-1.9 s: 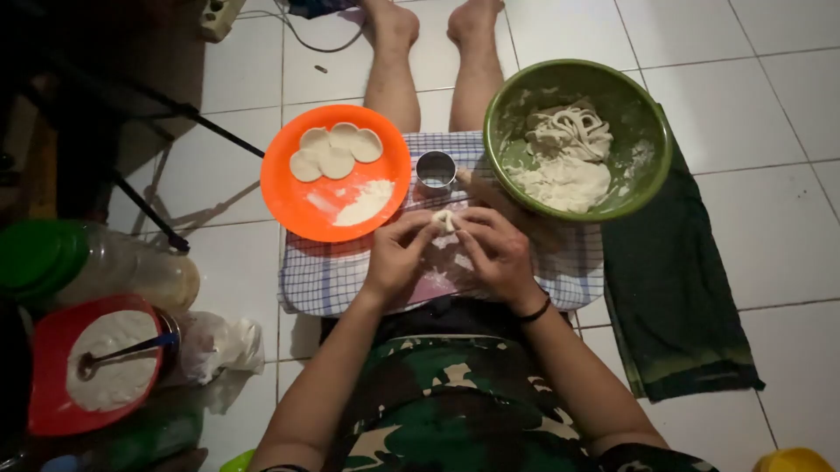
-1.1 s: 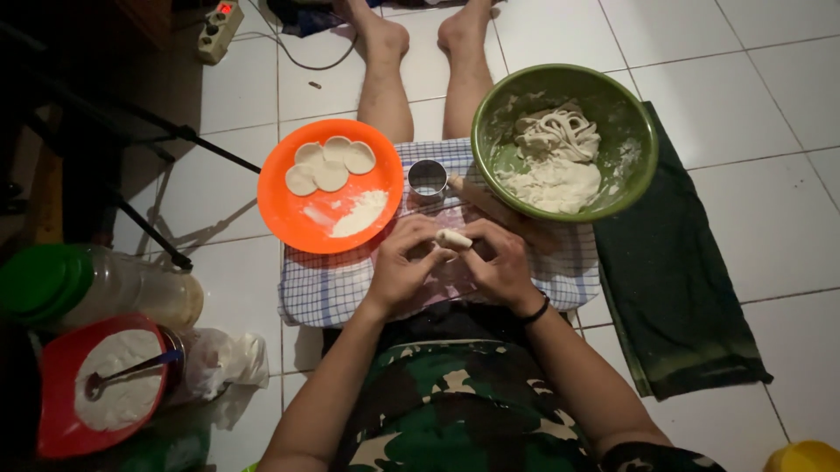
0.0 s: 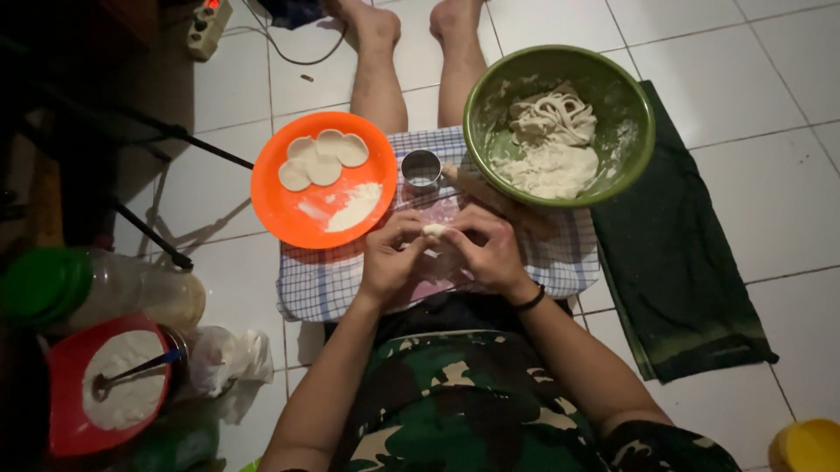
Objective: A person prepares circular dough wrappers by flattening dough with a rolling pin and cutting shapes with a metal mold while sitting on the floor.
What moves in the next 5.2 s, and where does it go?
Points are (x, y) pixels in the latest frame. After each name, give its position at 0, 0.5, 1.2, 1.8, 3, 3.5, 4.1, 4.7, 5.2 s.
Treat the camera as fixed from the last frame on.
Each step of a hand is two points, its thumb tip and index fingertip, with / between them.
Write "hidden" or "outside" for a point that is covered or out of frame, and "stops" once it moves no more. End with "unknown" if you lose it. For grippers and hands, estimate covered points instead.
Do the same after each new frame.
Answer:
right hand: (439, 234)/(442, 235) (430, 238)/(438, 219) (438, 239)/(436, 237) (437, 236)/(438, 219) (440, 236)/(432, 228) (446, 235)/(439, 227) (440, 233)/(441, 219) (438, 237)/(437, 230) (428, 244)/(433, 219)

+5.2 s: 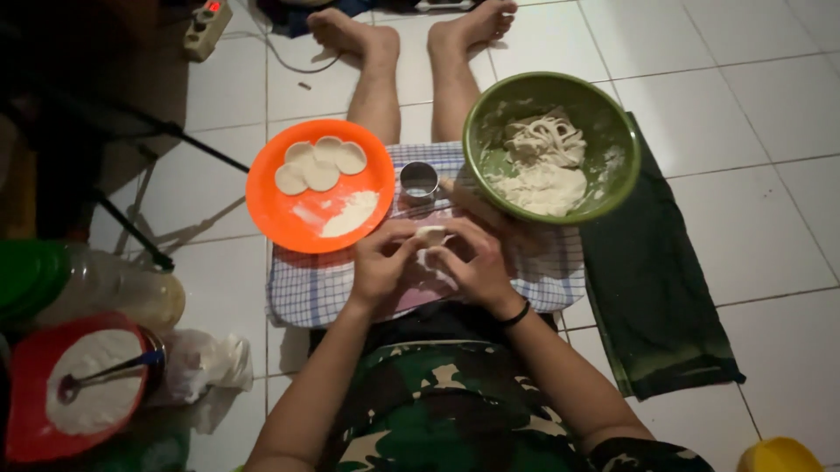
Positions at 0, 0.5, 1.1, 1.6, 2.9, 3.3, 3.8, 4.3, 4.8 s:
left hand: (425, 240)/(422, 230) (431, 242)/(429, 234) (437, 252)/(434, 235) (433, 239)/(431, 228) (439, 248)/(426, 221) (428, 238)/(418, 222) (428, 236)/(425, 224) (430, 241)/(427, 235) (421, 227)/(423, 223)
right hand: (423, 250)/(430, 225) (430, 249)/(436, 244) (437, 242)/(440, 235) (434, 238)/(437, 230) (436, 247)/(438, 235) (427, 251)/(432, 222) (438, 236)/(439, 223) stops

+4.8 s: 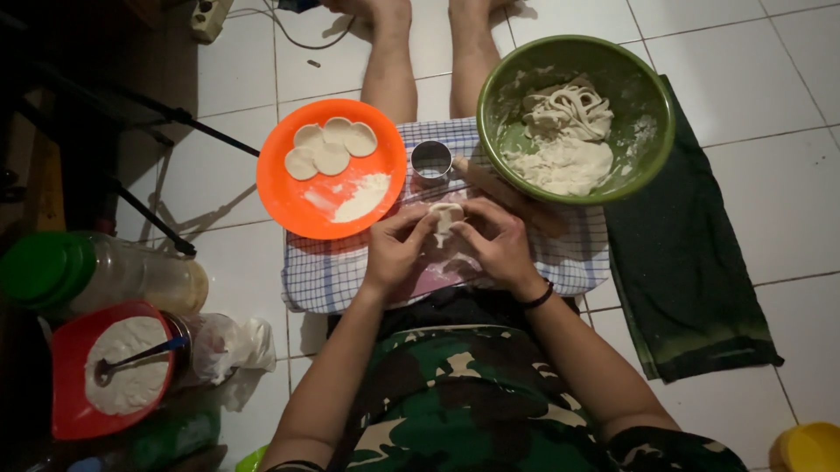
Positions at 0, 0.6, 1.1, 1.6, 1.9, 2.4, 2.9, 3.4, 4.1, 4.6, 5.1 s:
left hand: (433, 212)/(434, 208) (448, 236)/(445, 219) (439, 222)/(438, 219) (445, 230)/(441, 217) (442, 225)/(442, 224) (445, 226)/(448, 221) (444, 225)/(444, 221) (446, 228)/(444, 222) (429, 211)/(432, 207) (444, 227)/(442, 213) (443, 224)/(441, 213)
right hand: (447, 226)/(452, 208) (445, 234)/(449, 224) (442, 231)/(445, 216) (444, 226)/(447, 202) (441, 230)/(448, 196) (437, 236)/(443, 209) (437, 236)/(444, 194) (437, 239)/(436, 209) (443, 227)/(445, 198) (450, 220)/(446, 206) (444, 224)/(449, 209)

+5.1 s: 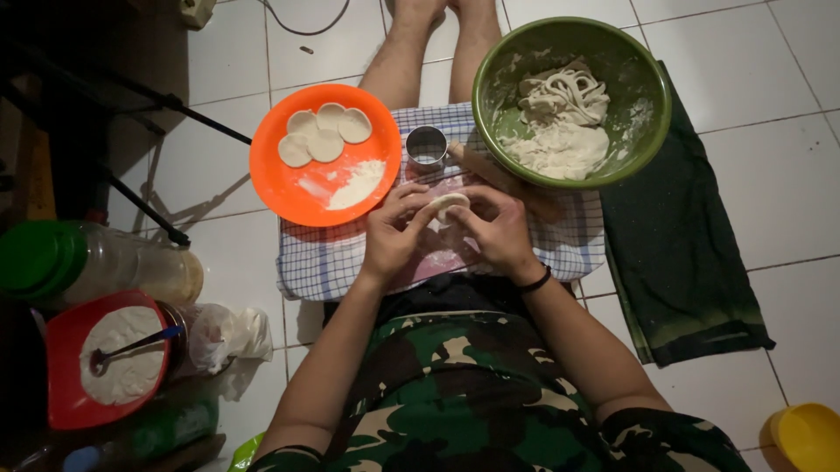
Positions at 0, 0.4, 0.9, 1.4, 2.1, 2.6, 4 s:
small piece of white dough: (450, 203) (444, 204) (450, 207) (444, 211) stops
right hand: (442, 211)/(447, 195) (440, 217)/(445, 180) (440, 218)/(447, 199) (432, 228)/(439, 182) (430, 237)/(426, 194) (436, 227)/(431, 197) (445, 214)/(448, 210)

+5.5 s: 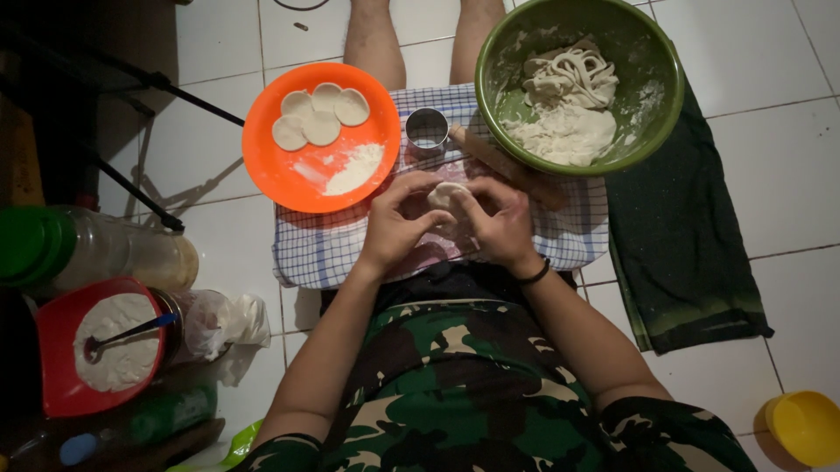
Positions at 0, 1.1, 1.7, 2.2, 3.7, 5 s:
small piece of white dough: (449, 198) (431, 198) (441, 192) (431, 194) (441, 192) (442, 191)
left hand: (461, 218)/(445, 181) (424, 193)/(416, 187) (448, 206)/(432, 177) (432, 191)/(427, 186) (429, 192)/(434, 192) (439, 199)/(437, 187)
right hand: (452, 194)/(453, 188) (430, 215)/(442, 194) (442, 197)/(448, 179) (424, 216)/(432, 179) (428, 214)/(440, 167) (444, 206)/(439, 199)

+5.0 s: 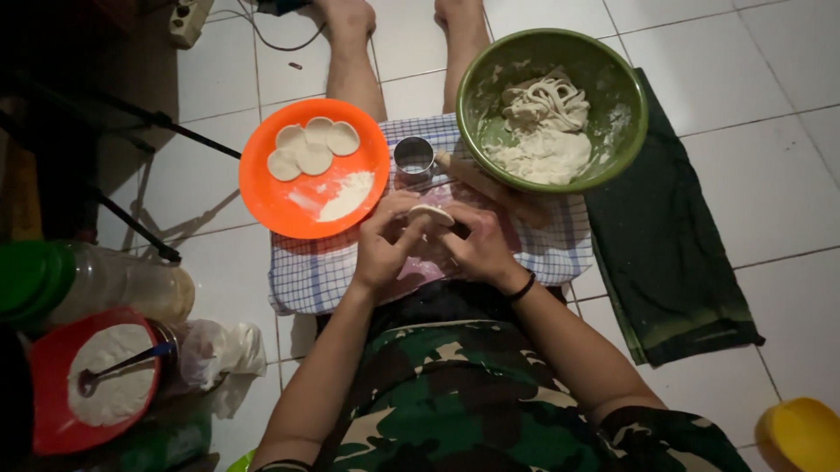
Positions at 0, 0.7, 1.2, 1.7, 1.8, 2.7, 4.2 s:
left hand: (429, 222)/(427, 212) (433, 225)/(415, 190) (417, 207)/(414, 194) (418, 211)/(418, 199) (422, 211)/(422, 198) (433, 224)/(423, 206) (438, 220)/(433, 206)

